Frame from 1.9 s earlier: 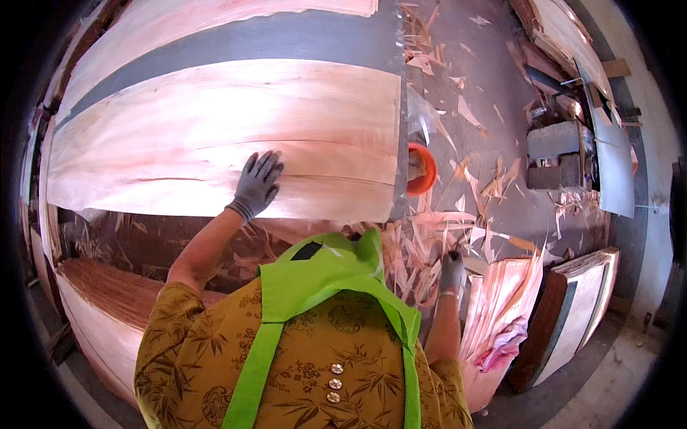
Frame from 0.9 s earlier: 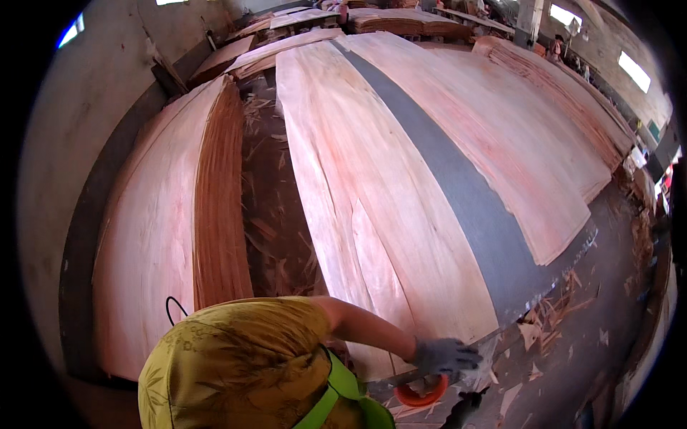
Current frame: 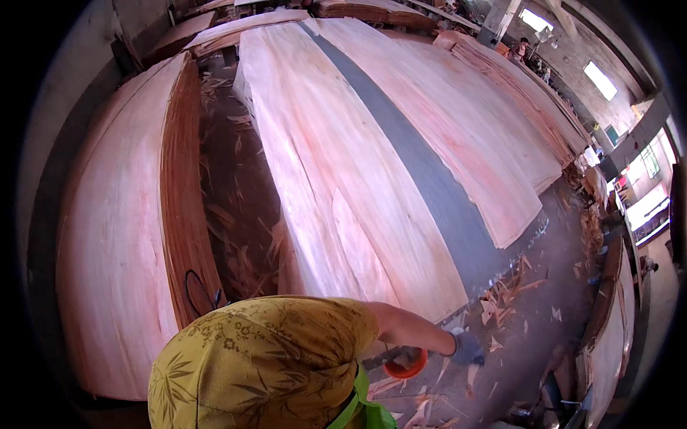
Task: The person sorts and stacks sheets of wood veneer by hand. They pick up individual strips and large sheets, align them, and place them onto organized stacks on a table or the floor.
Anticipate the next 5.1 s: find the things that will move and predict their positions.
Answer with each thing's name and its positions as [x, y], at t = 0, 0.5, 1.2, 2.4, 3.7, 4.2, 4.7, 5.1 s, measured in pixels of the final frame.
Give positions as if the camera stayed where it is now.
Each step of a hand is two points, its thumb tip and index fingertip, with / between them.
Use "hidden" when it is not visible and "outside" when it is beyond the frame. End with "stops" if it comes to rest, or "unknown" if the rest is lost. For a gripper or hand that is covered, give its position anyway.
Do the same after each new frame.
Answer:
small black knife: [419, 422] outside [486, 417] [411, 356] [354, 366] [356, 364] [376, 360] [383, 356]
white tape strip: hidden hidden [435, 385] [292, 353] [338, 341] [359, 353] [368, 351] [381, 348]
left hand: [481, 364]/[480, 360] [380, 407]/[381, 405] [384, 375]/[380, 372] [177, 300]/[175, 299] [308, 317]/[336, 314] [315, 317]/[343, 312] [341, 312]/[350, 317] [373, 334]/[386, 343]
right hand: outside outside [491, 414]/[487, 409] [413, 357]/[411, 354] [351, 357]/[352, 356] [353, 355]/[353, 353] [370, 350]/[368, 349] [381, 348]/[378, 348]

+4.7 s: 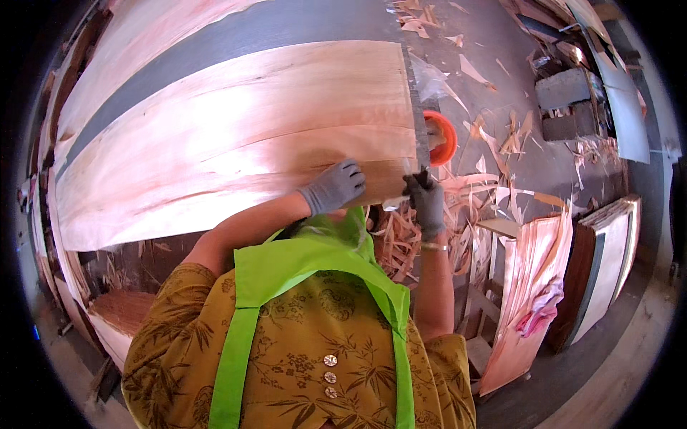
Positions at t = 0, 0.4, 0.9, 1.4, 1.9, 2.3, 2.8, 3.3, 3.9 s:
small black knife: [423, 178] [423, 166] [425, 162] [414, 177] [393, 185] [357, 197] [235, 163] [240, 204] [323, 191]
white tape strip: [409, 182] [412, 165] [421, 143] [404, 160] [378, 175] [343, 186] [220, 159] [229, 199] [302, 177]
left hand: [351, 194]/[360, 185] [391, 166]/[408, 156] [387, 158]/[401, 148] [395, 145]/[408, 138] [267, 216]/[266, 193] [230, 203]/[217, 181] [208, 178]/[208, 166] [210, 181]/[217, 167] [288, 186]/[300, 176]
right hand: [409, 179]/[407, 180] [412, 164]/[410, 167] [420, 156]/[414, 154] [406, 166]/[406, 171] [382, 180]/[378, 174] [349, 198]/[349, 200] [224, 162]/[225, 168] [235, 207]/[235, 210] [308, 190]/[309, 191]

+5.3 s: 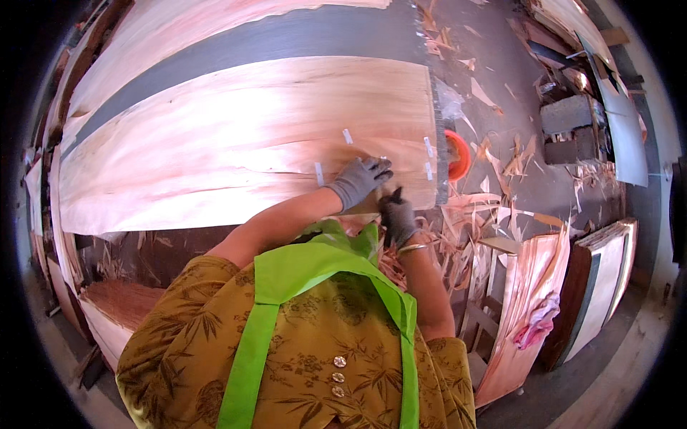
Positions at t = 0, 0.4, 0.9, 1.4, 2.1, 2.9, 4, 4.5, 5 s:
small black knife: [394, 198] [515, 204] [448, 179] [337, 181] [184, 194] [107, 208] [97, 202] [100, 235] [102, 327]
white tape strip: [381, 188] [505, 193] hidden hidden hidden hidden hidden hidden hidden
left hand: [375, 181]/[388, 171] [338, 157]/[343, 132] [311, 163]/[305, 141] [321, 158]/[306, 134] [165, 317]/[157, 314] [113, 282]/[112, 278] [70, 241]/[70, 237] [67, 218]/[67, 213] [65, 216]/[64, 211]
right hand: [382, 198]/[383, 204] [508, 199]/[506, 201] [444, 179]/[446, 183] [422, 163]/[428, 163] [175, 195]/[182, 197] [103, 210]/[106, 211] [96, 196]/[97, 201] [100, 233]/[103, 232] [100, 323]/[103, 327]

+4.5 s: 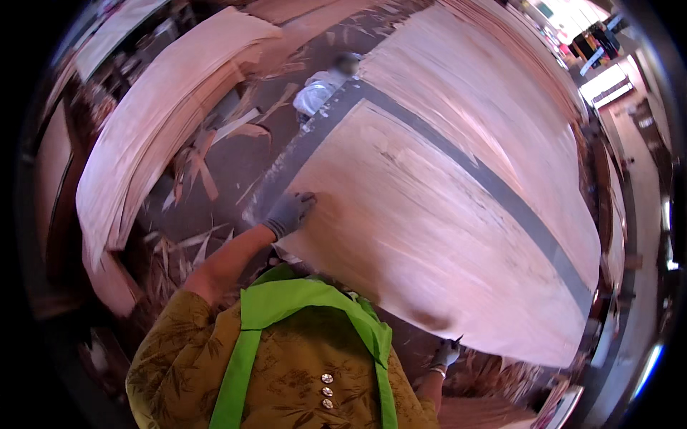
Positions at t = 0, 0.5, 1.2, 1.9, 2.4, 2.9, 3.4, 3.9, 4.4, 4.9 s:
large pale veneer sheet: [435, 241] [435, 241] [435, 241] [435, 241] [429, 191] [433, 158] [423, 262] [408, 275] [404, 263] [412, 248]
small black knife: [454, 343] outside [213, 421] [263, 408] [396, 311] [263, 223] [269, 181] [280, 201] [294, 224] [311, 250]
long thin wooden stick: outside outside outside outside [455, 333] [436, 278] [386, 247] [334, 213] [288, 183] [298, 163]
left hand: [304, 213]/[312, 203] [300, 201]/[312, 194] [309, 196]/[321, 193] [356, 123]/[355, 105] [369, 119]/[367, 119] [384, 112]/[385, 114] [291, 267]/[300, 268] [284, 243]/[286, 242] [310, 191]/[314, 195] [264, 179]/[279, 190]
right hand: [446, 338]/[447, 337] outside [218, 418]/[215, 418] [269, 396]/[278, 408] [392, 293]/[388, 294] [274, 220]/[269, 218] [268, 175]/[271, 177] [275, 182]/[282, 194] [276, 173]/[282, 184] [316, 244]/[313, 244]

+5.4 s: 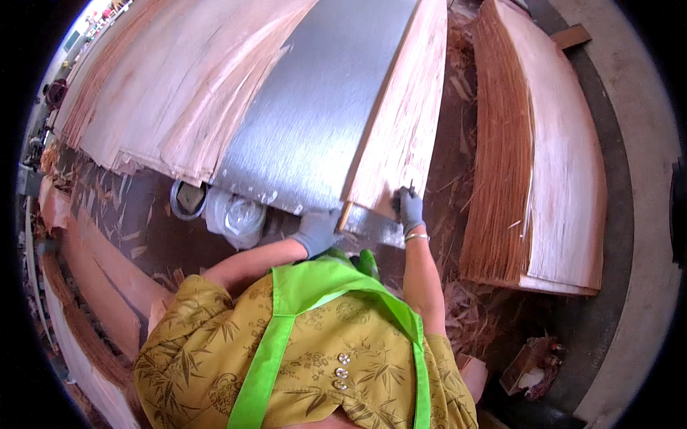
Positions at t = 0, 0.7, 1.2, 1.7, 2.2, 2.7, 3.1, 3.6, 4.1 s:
large pale veneer sheet: [406, 107] [426, 82] [453, 82] [503, 128] [549, 174] [574, 185] [569, 184] [562, 205] [562, 203]
small black knife: [410, 192] [395, 180] [457, 199] [532, 235] [595, 291] [620, 291] [609, 286] [596, 285] [592, 278]
long thin wooden stick: [345, 217] [402, 240] [438, 254] [507, 289] [563, 338] [594, 328] [587, 317] [578, 310] [578, 304]
left hand: [346, 236]/[339, 218] [356, 228]/[348, 221] [372, 260]/[369, 252] [371, 277]/[368, 271] [415, 251]/[418, 254] [443, 224]/[448, 217] [449, 200]/[449, 192] [489, 231]/[485, 223] [502, 247]/[498, 238]
right hand: [403, 190]/[397, 194] [382, 175]/[381, 185] [445, 191]/[448, 193] [521, 227]/[520, 231] [589, 286]/[585, 283] [615, 286]/[611, 283] [606, 284]/[601, 280] [592, 282]/[591, 278] [588, 276]/[589, 275]

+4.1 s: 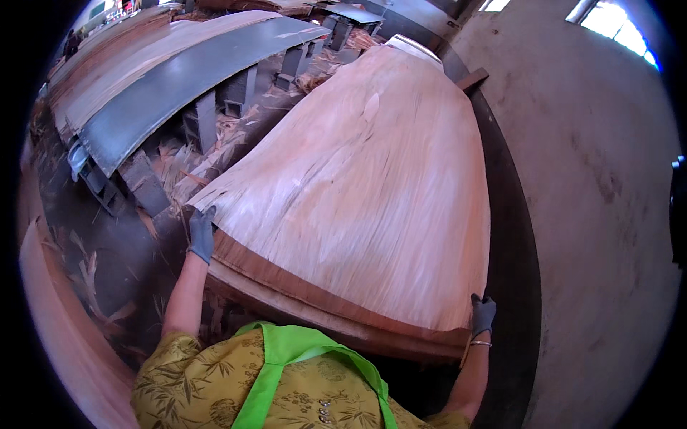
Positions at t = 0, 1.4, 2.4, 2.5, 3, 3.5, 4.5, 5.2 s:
large pale veneer sheet: [365, 177] [360, 193] [361, 227] [377, 230] [394, 195] stops
small black knife: [485, 299] [462, 311] [443, 339] [444, 341] hidden hidden [414, 327] hidden
long thin wooden stick: [467, 350] hidden [434, 356] [435, 358] [477, 262] [495, 282] [416, 201] hidden
left hand: [213, 207]/[212, 197] [211, 237]/[205, 237] [201, 243]/[187, 242] [222, 243]/[208, 231] [302, 306]/[305, 286] [301, 306]/[303, 286] [304, 304]/[306, 282] [165, 330]/[163, 322]
right hand: [474, 297]/[480, 296] [454, 308]/[459, 310] [438, 339]/[442, 343] [440, 341]/[443, 344] [434, 364]/[437, 367] [441, 410]/[445, 416] [411, 320]/[409, 325] [317, 268]/[324, 269]

